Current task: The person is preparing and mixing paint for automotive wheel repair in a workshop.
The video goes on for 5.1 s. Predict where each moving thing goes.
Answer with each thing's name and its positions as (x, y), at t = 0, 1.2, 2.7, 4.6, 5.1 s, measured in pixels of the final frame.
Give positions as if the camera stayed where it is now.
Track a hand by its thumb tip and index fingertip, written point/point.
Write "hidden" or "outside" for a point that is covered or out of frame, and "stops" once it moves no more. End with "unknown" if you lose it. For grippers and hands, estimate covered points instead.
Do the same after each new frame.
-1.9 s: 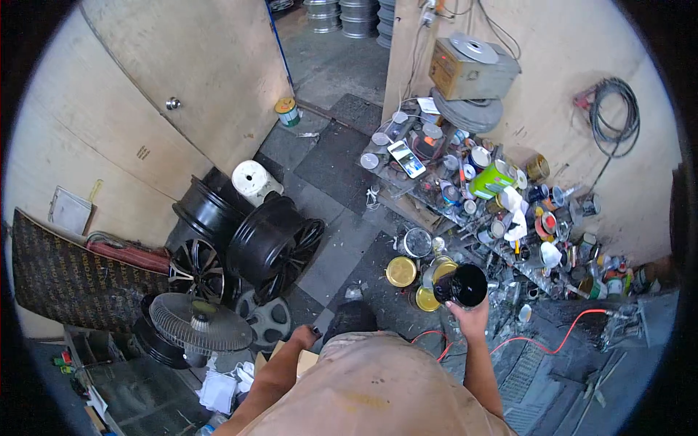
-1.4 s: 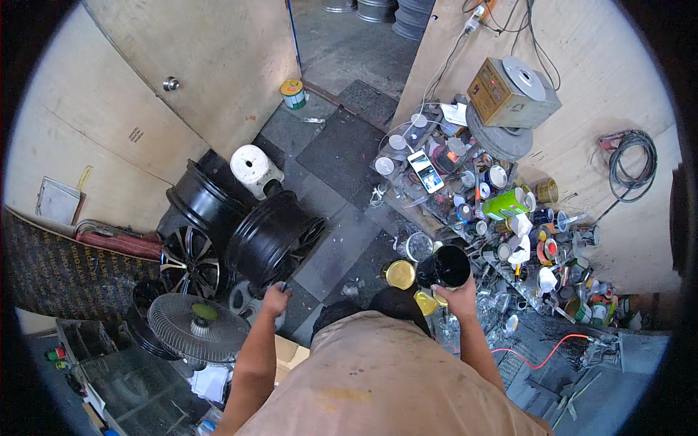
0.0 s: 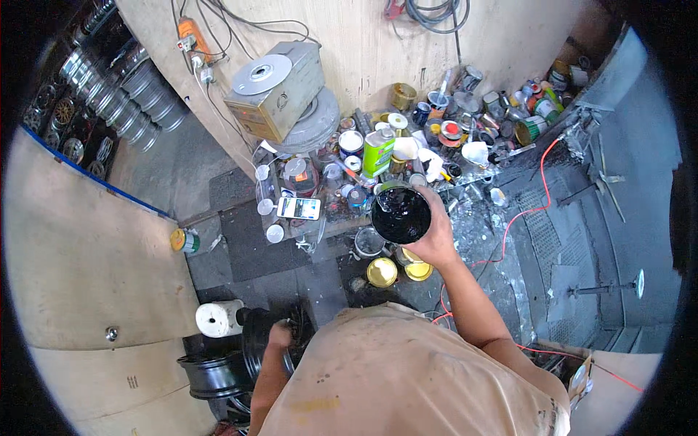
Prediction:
cup of black paint: (400, 215) (404, 248) (336, 206) stops
small dark vape device: (290, 325) (316, 320) (260, 292) hidden hidden
thin stick-like tool: hidden (318, 316) hidden hidden (333, 260)
left hand: (292, 330)/(296, 326) (320, 322)/(319, 319) (262, 292)/(262, 291) (338, 299)/(338, 297) (258, 312)/(257, 310)
right hand: (396, 236)/(418, 188) (404, 271)/(413, 235) (330, 221)/(354, 203) (387, 274)/(390, 274) (333, 263)/(338, 259)

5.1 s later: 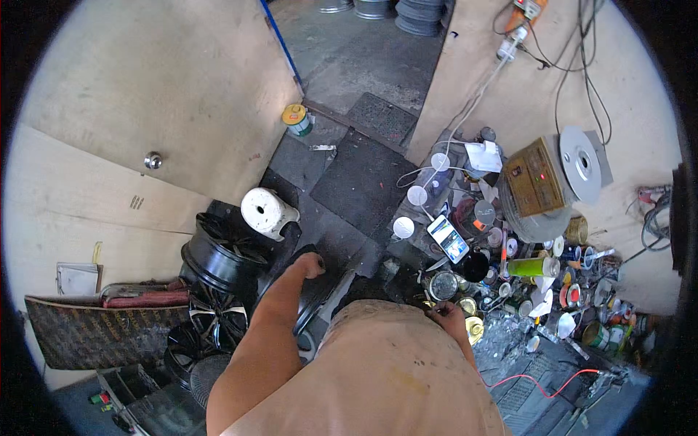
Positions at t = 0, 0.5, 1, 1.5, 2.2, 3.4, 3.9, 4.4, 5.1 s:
small dark vape device: hidden hidden (295, 206) outside outside outside outside outside outside
thin stick-like tool: (432, 308) (403, 269) (396, 158) (391, 105) (405, 25) hidden outside outside outside
left hand: (324, 271)/(322, 265) (328, 310)/(330, 304) (302, 206)/(302, 206) outside outside outside outside outside outside
right hand: (430, 313)/(435, 310) (407, 288)/(416, 283) (392, 178)/(401, 180) (386, 113)/(395, 117) (406, 30)/(408, 32) outside outside outside outside

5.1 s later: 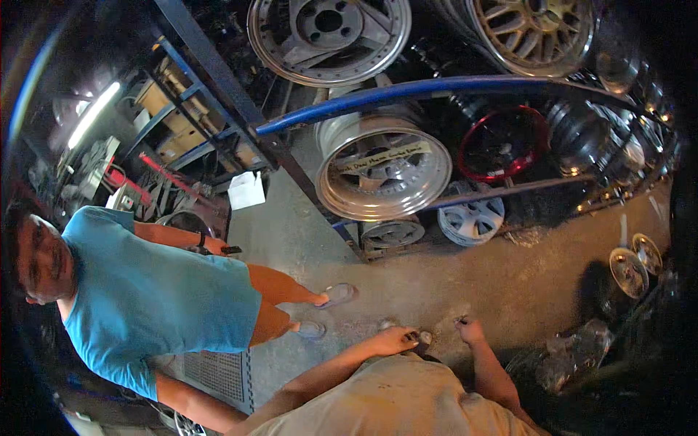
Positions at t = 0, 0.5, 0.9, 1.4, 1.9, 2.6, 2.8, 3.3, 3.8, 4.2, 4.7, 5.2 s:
small dark vape device: (412, 337) (483, 255) (545, 210) (610, 212) (630, 192) (661, 162) (665, 161) hidden hidden hidden hidden hidden
thin stick-like tool: (459, 322) (493, 261) (552, 233) (616, 219) (641, 186) (673, 196) hidden hidden hidden hidden hidden hidden
left hand: (417, 344)/(416, 332) (492, 257)/(491, 256) (554, 214)/(550, 218) (615, 216)/(611, 219) (633, 196)/(631, 197) (662, 164)/(662, 166) (664, 168)/(664, 172) unknown
right hand: (459, 324)/(459, 327) (492, 270)/(495, 272) (552, 236)/(552, 241) (617, 220)/(612, 223) (642, 187)/(639, 191) (672, 195)/(670, 198) unknown

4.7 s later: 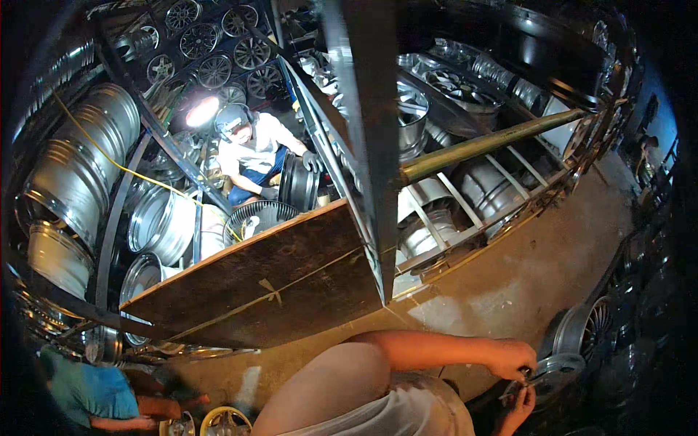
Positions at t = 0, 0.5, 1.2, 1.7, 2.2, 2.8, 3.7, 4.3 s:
small dark vape device: hidden hidden (598, 187) (623, 195) (622, 167) (630, 158) (637, 149) (645, 151)
thin stick-like tool: (527, 383) (580, 289) (602, 195) (621, 206) (629, 166) (644, 178) (645, 155) hidden
left hand: (517, 379)/(525, 372) (545, 274)/(538, 275) (600, 189)/(601, 189) (626, 197)/(625, 199) (624, 170)/(624, 170) (646, 165)/(646, 165) (639, 151)/(638, 151) (646, 152)/(645, 153)
right hand: (521, 387)/(521, 383) (583, 316)/(579, 317) (604, 195)/(601, 203) (623, 207)/(619, 207) (631, 167)/(629, 168) (646, 179)/(644, 181) (646, 157)/(647, 160) (643, 205)/(642, 208)

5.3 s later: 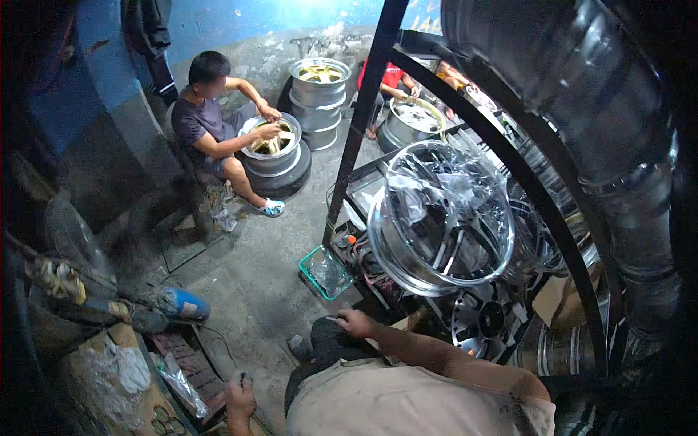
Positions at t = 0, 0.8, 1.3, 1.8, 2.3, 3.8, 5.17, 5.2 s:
small dark vape device: (242, 380) (208, 284) hidden hidden hidden hidden outside outside
thin stick-like tool: (333, 318) (302, 238) (289, 239) (277, 241) (264, 242) hidden outside outside
left hand: (249, 378)/(247, 378) (221, 281)/(218, 281) (251, 277)/(248, 290) (251, 291)/(251, 299) (240, 313)/(242, 322) (287, 396)/(286, 399) outside outside
right hand: (336, 321)/(337, 319) (301, 242)/(306, 249) (316, 225)/(319, 230) (314, 235)/(316, 233) (268, 240)/(271, 237) (281, 382)/(276, 378) outside outside

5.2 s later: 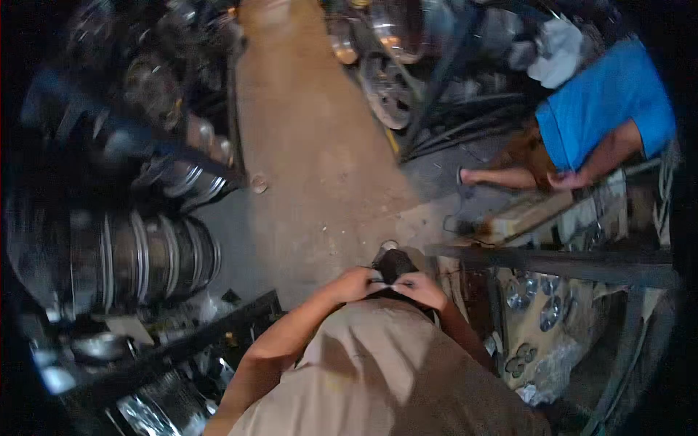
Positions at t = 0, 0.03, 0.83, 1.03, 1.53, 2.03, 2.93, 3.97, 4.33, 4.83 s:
small dark vape device: (375, 282) (375, 275) (402, 175) (416, 163) hidden hidden hidden hidden hidden (620, 120)
thin stick-like tool: (390, 287) (390, 280) hidden hidden hidden hidden hidden hidden hidden (620, 124)
left hand: (384, 288)/(383, 284) (384, 283)/(382, 279) (408, 183)/(404, 180) (423, 171)/(419, 167) (475, 142)/(467, 142) (562, 122)/(553, 126) (608, 99)/(605, 102) (617, 124)/(615, 124) (618, 126)/(616, 127) (621, 120)/(619, 120)
right hand: (396, 287)/(397, 285) (397, 282)/(398, 280) (417, 191)/(417, 193) (425, 182)/(425, 180) (471, 159)/(470, 164) (517, 189)/(516, 190) (579, 174)/(579, 177) (612, 138)/(610, 140) (616, 131)/(614, 133) (622, 126)/(621, 127)

